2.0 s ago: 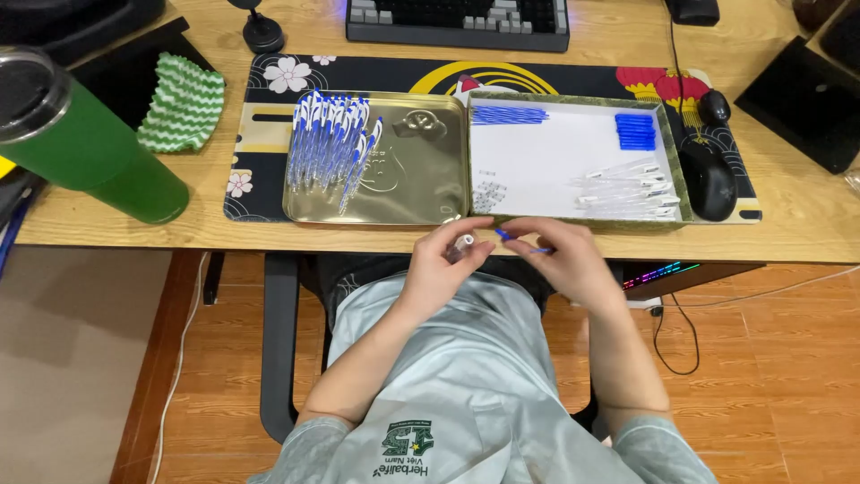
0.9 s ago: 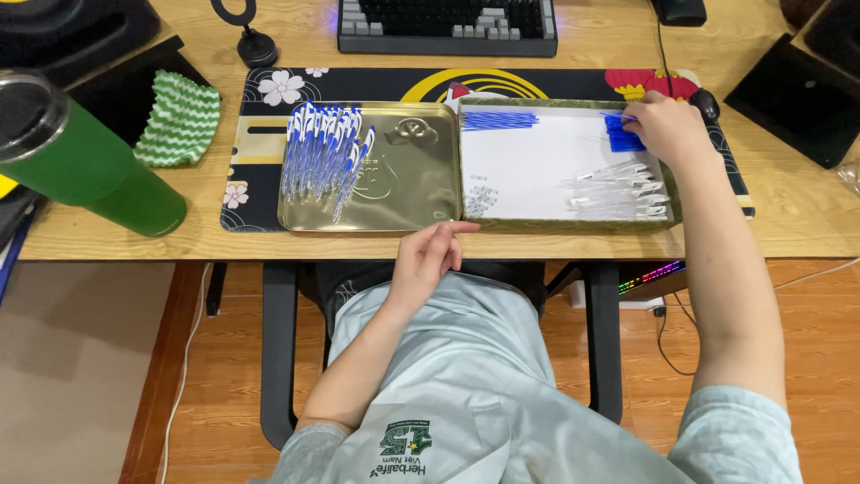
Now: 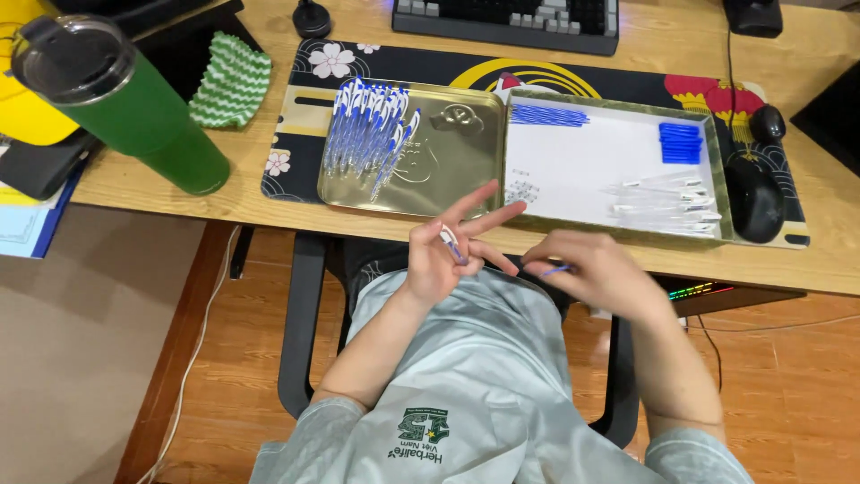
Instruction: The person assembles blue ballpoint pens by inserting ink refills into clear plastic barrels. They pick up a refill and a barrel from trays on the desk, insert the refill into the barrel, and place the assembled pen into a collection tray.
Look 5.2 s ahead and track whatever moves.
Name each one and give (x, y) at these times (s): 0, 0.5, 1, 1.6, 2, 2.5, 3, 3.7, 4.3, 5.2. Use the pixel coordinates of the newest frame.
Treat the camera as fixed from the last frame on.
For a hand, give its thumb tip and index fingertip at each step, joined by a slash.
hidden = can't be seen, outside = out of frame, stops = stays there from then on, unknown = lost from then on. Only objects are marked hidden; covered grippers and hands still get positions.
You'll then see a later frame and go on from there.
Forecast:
thin blue ink refill: (555, 270) (610, 249) (665, 228) (622, 183) (667, 169) (614, 143) (536, 138) (538, 181) (554, 113) hidden
clear pen barrel with white clip: (453, 245) (465, 259) (554, 224) (569, 171) (640, 125) (598, 117) (534, 131) (525, 156) (543, 105) (535, 95)
blue ink refill: hidden hidden (534, 228) (528, 214) (533, 203) (533, 207) (500, 188) (494, 177) (540, 115) (536, 113)
left hand: (441, 227)/(495, 187) (434, 253)/(481, 182) (506, 242)/(511, 227) (512, 238)/(517, 223) (509, 234)/(517, 226) (513, 236)/(518, 225) (502, 222)/(506, 213) (499, 218)/(502, 208) (503, 223)/(505, 201) (502, 223)/(508, 204)
right hand: (525, 269)/(521, 263) (494, 282)/(490, 273) (606, 212)/(602, 208) (555, 172)/(557, 168) (619, 135)/(596, 138) (562, 142)/(561, 134) (529, 162)/(533, 157) (508, 178)/(505, 185) (566, 125)/(568, 119) (547, 121)/(553, 109)

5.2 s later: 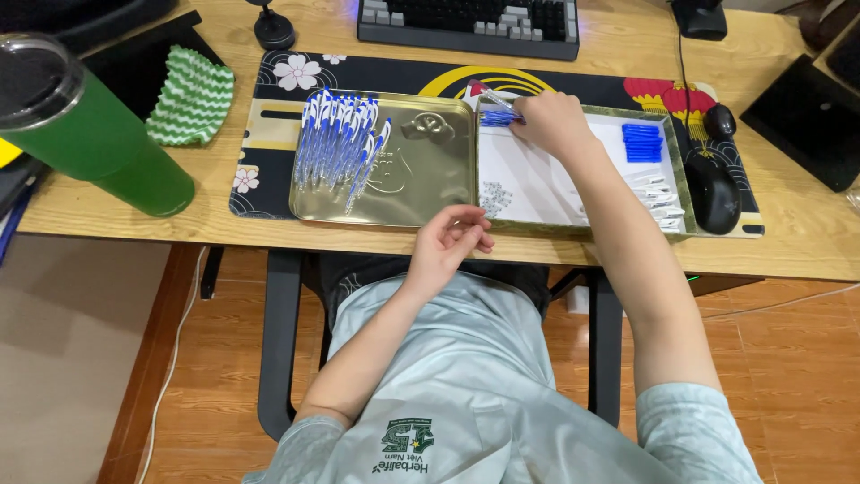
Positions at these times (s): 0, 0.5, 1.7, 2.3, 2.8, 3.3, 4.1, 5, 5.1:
thin blue ink refill: hidden hidden (660, 190) (664, 192) (654, 186) (574, 261) (540, 255) (521, 264) (516, 265)
clear pen barrel with white clip: (503, 102) (522, 96) (643, 210) (643, 209) hidden hidden hidden hidden hidden
clear pen barrel with white clip: hidden hidden hidden (356, 146) (421, 150) (531, 261) (472, 224) stops
left hand: (479, 231)/(483, 212) (477, 226)/(481, 209) (382, 182)/(378, 166) (376, 180)/(368, 175) (403, 182)/(396, 175) (503, 264)/(511, 259) (476, 233)/(478, 218) (474, 227)/(472, 208) (470, 227)/(467, 209)
right hand: (516, 128)/(521, 115) (537, 119)/(522, 118) (654, 215)/(650, 218) (657, 224)/(653, 217) (624, 197)/(616, 200) (532, 247)/(529, 248) (513, 241)/(497, 237) (494, 242)/(485, 228) (491, 244)/(484, 228)

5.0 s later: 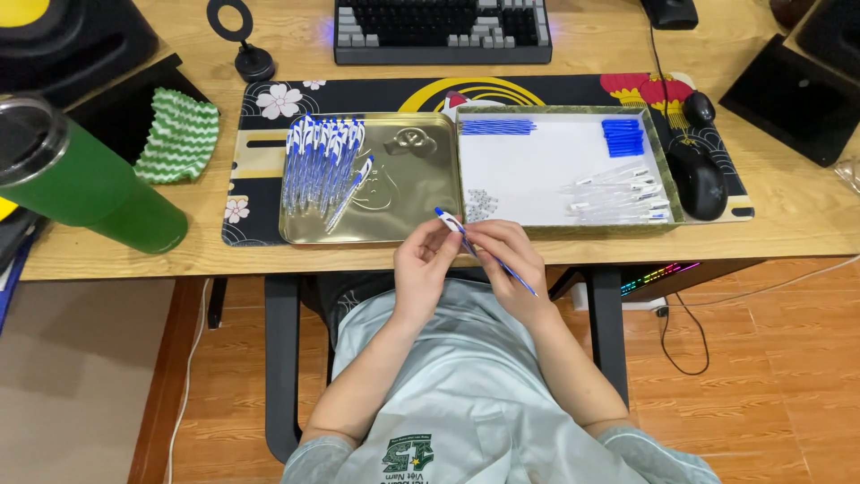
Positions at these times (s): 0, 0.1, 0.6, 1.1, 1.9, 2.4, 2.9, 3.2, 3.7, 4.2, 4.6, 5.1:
thin blue ink refill: (505, 266) (502, 268) (524, 249) (548, 229) (546, 229) (568, 224) (545, 230) (538, 234) (529, 234) (528, 240) (531, 243) (588, 222)
clear pen barrel with white clip: (457, 231) (453, 231) (468, 251) (469, 253) (471, 253) (479, 253) (461, 258) (467, 265) (463, 268) (459, 262) (466, 267) (450, 265)
blue pen plunger: hidden hidden hidden hidden (493, 239) (509, 237) (492, 248) (491, 253) (490, 258) (484, 254) (480, 252) (520, 223)
left hand: (460, 234)/(457, 215) (456, 235)/(452, 217) (475, 251)/(463, 231) (480, 253)/(467, 234) (481, 251)/(475, 244) (488, 256)/(485, 242) (488, 258)/(487, 250) (483, 265)/(489, 257) (487, 266)/(489, 260) (478, 262)/(482, 255) (476, 253)/(473, 253) (479, 259)/(474, 239)
right hand: (478, 247)/(467, 235) (475, 249)/(466, 235) (491, 242)/(475, 242) (533, 223)/(504, 226) (501, 236)/(501, 227) (524, 225)/(518, 221) (504, 237)/(502, 231) (500, 240)/(500, 235) (501, 244)/(499, 243) (500, 241)/(498, 241) (498, 244)/(494, 242) (535, 230)/(541, 218)

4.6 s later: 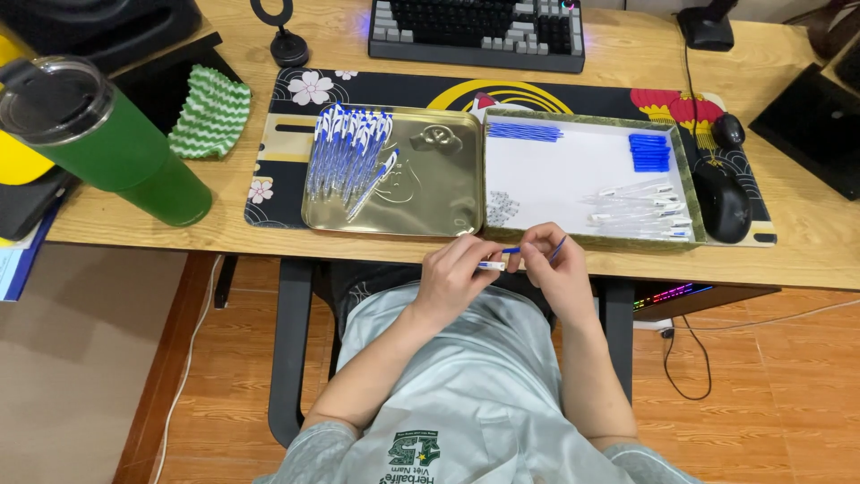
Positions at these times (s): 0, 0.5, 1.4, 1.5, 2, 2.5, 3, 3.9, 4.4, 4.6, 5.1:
thin blue ink refill: (556, 249) (616, 232) (653, 138) (651, 139) (668, 130) (596, 216) (495, 294) (576, 212) (568, 213) (592, 197) (734, 162)
clear pen barrel with white clip: (489, 266) (475, 262) (466, 252) (466, 252) (449, 252) (432, 253) (436, 263) (532, 208) (520, 208) (542, 187) (686, 125)
blue pen plunger: (515, 250) (559, 224) (647, 138) stops
left hand: (500, 254)/(498, 253) (505, 259)/(502, 239) (489, 243)/(500, 237) (491, 244)/(501, 237) (480, 244)/(503, 249) (416, 227)/(461, 191) (411, 233)/(453, 190) (502, 257)/(506, 259) (505, 262)/(506, 263) (509, 266)/(512, 265) (505, 258)/(506, 265)
right hand: (523, 246)/(519, 244) (561, 235)/(568, 224) (659, 141)/(660, 136) (662, 142)/(661, 136) (664, 139)/(670, 125) (561, 212)/(554, 209) (467, 300)/(460, 296) (527, 224)/(518, 212) (518, 219)/(507, 211) (538, 201)/(524, 189) (671, 142)/(652, 119)

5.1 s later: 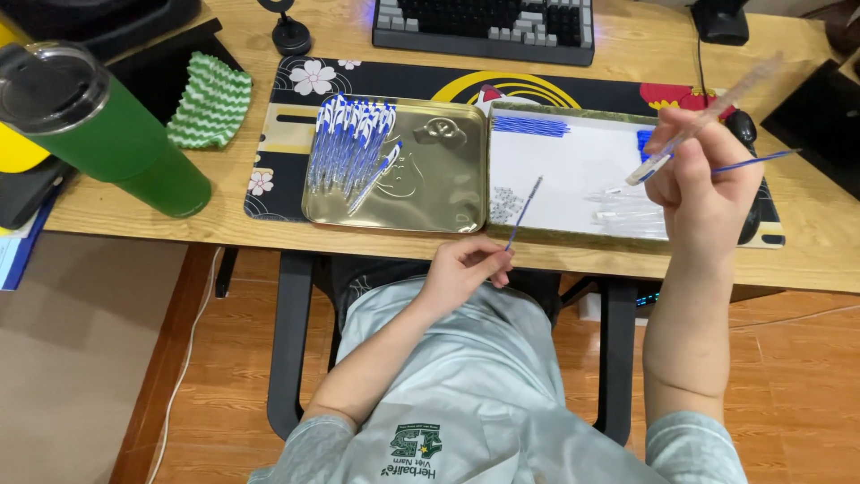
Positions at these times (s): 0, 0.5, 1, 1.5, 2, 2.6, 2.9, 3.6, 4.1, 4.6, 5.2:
thin blue ink refill: (750, 161) (657, 143) (757, 154) (669, 189) (688, 176) (611, 163) (530, 174) (531, 169) (540, 142) (548, 118) hidden
clear pen barrel with white clip: (701, 121) (619, 144) (703, 156) (652, 203) (647, 205) hidden hidden hidden hidden hidden hidden
blue ink refill: (524, 214) (489, 184) (493, 184) (497, 183) (506, 190) (522, 207) (523, 208) (512, 203) (495, 189) (526, 118) (514, 124)
left hand: (509, 255)/(509, 261) (486, 234)/(490, 236) (488, 234)/(493, 238) (490, 234)/(496, 236) (496, 237)/(497, 243) (497, 246)/(500, 244) (497, 246)/(501, 244) (494, 241)/(498, 240) (488, 228)/(491, 227) (482, 225)/(495, 219) (485, 230)/(496, 220)
right hand: (685, 139)/(665, 114) (628, 155)/(623, 156) (710, 149)/(697, 152) (654, 211)/(659, 216) (656, 190)/(655, 191) (553, 165)/(553, 173) (529, 187)/(527, 183) (513, 178)/(515, 179) (486, 201)/(475, 195) (539, 131)/(543, 121) (522, 135)/(524, 128)

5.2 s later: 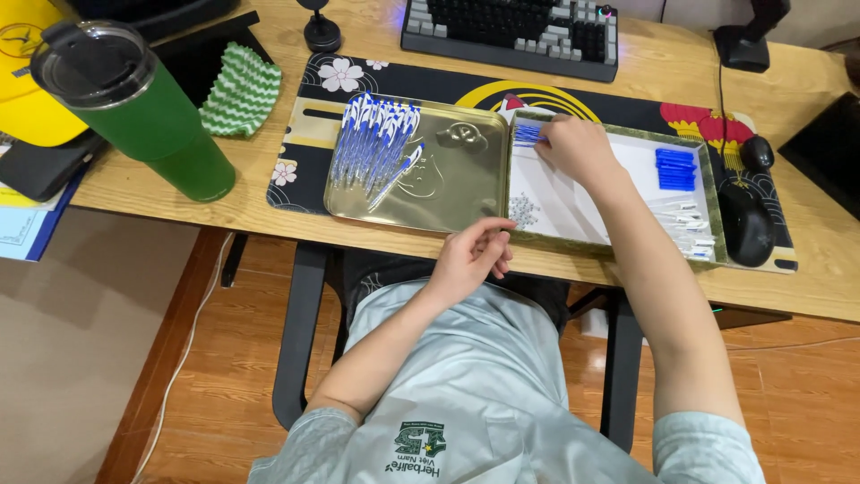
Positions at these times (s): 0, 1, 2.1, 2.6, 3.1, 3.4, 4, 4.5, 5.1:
thin blue ink refill: hidden (565, 134) hidden hidden hidden (739, 273) (586, 232) (581, 244) (562, 257)
blue and white ballpoint pen: hidden hidden hidden hidden hidden hidden (389, 163) (419, 175) (523, 280)
blue and white ballpoint pen: hidden hidden hidden hidden hidden hidden (397, 160) (440, 153) (435, 159)
left hand: (505, 236)/(516, 228) (505, 238)/(518, 232) (507, 243)/(520, 241) (506, 240)/(521, 238) (472, 208)/(483, 202) (415, 183)/(412, 169) (410, 184)/(402, 171) (409, 185)/(409, 181) (521, 266)/(527, 286)
right hand: (542, 147)/(545, 141) (552, 132)/(548, 136) outside unknown

